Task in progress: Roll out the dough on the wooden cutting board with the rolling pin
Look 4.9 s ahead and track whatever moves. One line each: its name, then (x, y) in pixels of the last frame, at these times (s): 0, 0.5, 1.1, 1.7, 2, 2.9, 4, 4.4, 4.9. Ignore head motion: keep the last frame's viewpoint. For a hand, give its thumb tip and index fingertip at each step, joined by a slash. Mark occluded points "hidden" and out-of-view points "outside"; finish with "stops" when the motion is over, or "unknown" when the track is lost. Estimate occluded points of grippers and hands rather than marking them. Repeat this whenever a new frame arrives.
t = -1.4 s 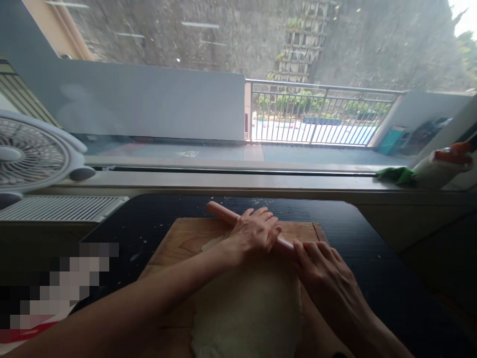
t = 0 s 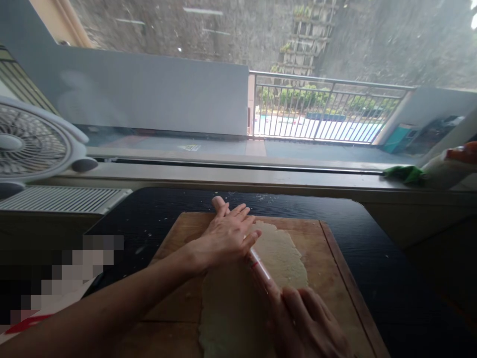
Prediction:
wooden rolling pin: (250, 253) (263, 248) (220, 276) (216, 279) (216, 281) (219, 268) (218, 290) (224, 265) (219, 263)
sheet of pale dough: (250, 288) (248, 294) (251, 286) (249, 290) (249, 292) (251, 295) (254, 302) (255, 285) (254, 283)
left hand: (261, 230)/(257, 220) (297, 228)/(294, 220) (227, 261)/(242, 249) (223, 265)/(240, 247) (223, 264)/(239, 250) (220, 269)/(227, 241) (224, 295)/(224, 271) (237, 250)/(235, 236) (236, 258)/(234, 234)
right hand: (280, 313)/(270, 283) (286, 305)/(278, 275) (264, 348)/(253, 313) outside/(247, 305) (255, 328)/(248, 298) (275, 307)/(264, 291) (268, 260)/(273, 261) (258, 242)/(264, 226) unknown

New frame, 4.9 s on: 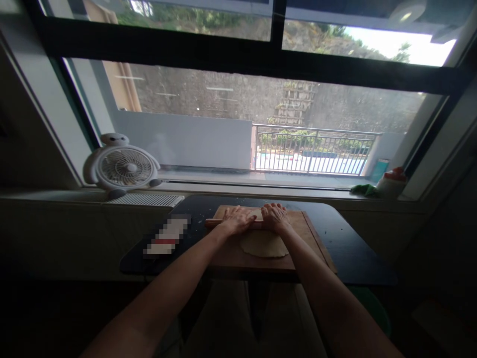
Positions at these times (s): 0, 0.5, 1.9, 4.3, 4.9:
wooden rolling pin: (244, 225) (244, 228) (285, 227) (281, 228) (279, 226)
left hand: (254, 218)/(251, 213) (252, 226)/(252, 223) (271, 224)/(269, 218) (270, 221)/(266, 218) (268, 223)/(266, 216)

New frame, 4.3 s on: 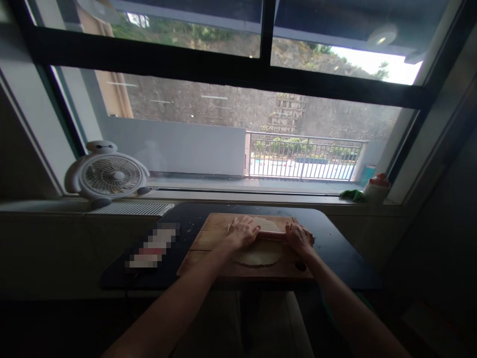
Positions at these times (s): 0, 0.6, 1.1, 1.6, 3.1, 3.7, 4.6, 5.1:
wooden rolling pin: (271, 235) (270, 233) (273, 242) (271, 236) (272, 237) (273, 245) (271, 228) (272, 234)
left hand: (260, 228)/(256, 225) (258, 230)/(257, 223) (258, 241)/(256, 231) (260, 229)/(256, 226) (261, 227)/(258, 226) (258, 245)/(257, 232) (261, 221)/(258, 223) (260, 228)/(261, 222)

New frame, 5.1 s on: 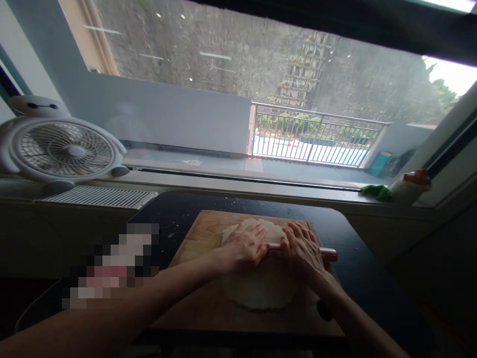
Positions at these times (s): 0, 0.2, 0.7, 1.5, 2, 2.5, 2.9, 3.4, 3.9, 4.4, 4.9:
wooden rolling pin: (285, 251) (282, 240) (284, 243) (281, 244) (279, 238) (282, 254) (282, 239) (283, 255) (278, 233) (282, 250) (279, 236)
left hand: (269, 243)/(270, 231) (269, 227)/(268, 217) (268, 230)/(266, 221) (261, 238)/(264, 226) (267, 228)/(265, 215) (256, 256)/(259, 240) (260, 221)/(260, 215) (251, 265)/(261, 241) (258, 215)/(259, 213) (253, 256)/(265, 239) (258, 228)/(259, 218)
right hand: (287, 236)/(284, 228) (283, 223)/(280, 215) (285, 227)/(281, 220) (283, 240)/(280, 231) (290, 230)/(286, 224) (294, 277)/(288, 245) (285, 233)/(281, 221) (292, 283)/(287, 248) (281, 219)/(280, 213) (289, 273)/(284, 243) (279, 233)/(277, 219)

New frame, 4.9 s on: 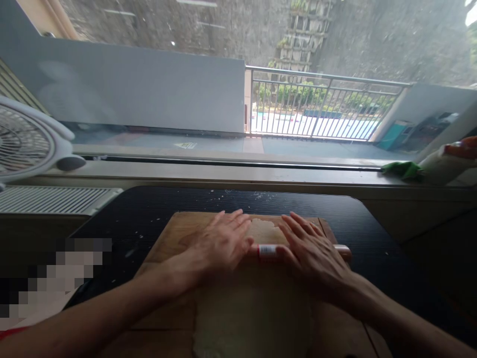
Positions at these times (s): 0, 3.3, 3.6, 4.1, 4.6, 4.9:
wooden rolling pin: (282, 252) (195, 279) (188, 255) (334, 284) (323, 280) (314, 271)
sheet of pale dough: (253, 288) (240, 291) (239, 305) (249, 287) (250, 292) (250, 291)
right hand: (282, 249)/(278, 225) (198, 244)/(196, 225) (199, 248)/(203, 245) (276, 270)/(272, 259) (251, 234)/(253, 232) (244, 228)/(246, 222)

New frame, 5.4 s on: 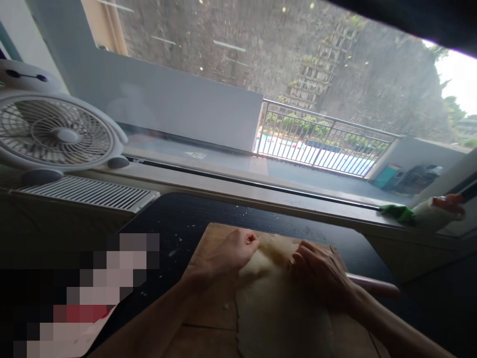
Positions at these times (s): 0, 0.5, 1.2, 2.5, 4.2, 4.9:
wooden rolling pin: (344, 277) (352, 278) (407, 298) (329, 284) (356, 270) (319, 256)
sheet of pale dough: (280, 296) (283, 302) (337, 302) (269, 297) (274, 291) (265, 291)
left hand: (261, 241)/(258, 250) (287, 258)/(277, 260) (370, 253)/(354, 260) (246, 245)/(250, 254) (266, 242)/(261, 248) (240, 240)/(243, 236)
right hand: (293, 253)/(298, 263) (310, 266)/(314, 277) (362, 260)/(363, 277) (271, 265)/(277, 268) (304, 243)/(302, 255) (274, 224)/(271, 230)

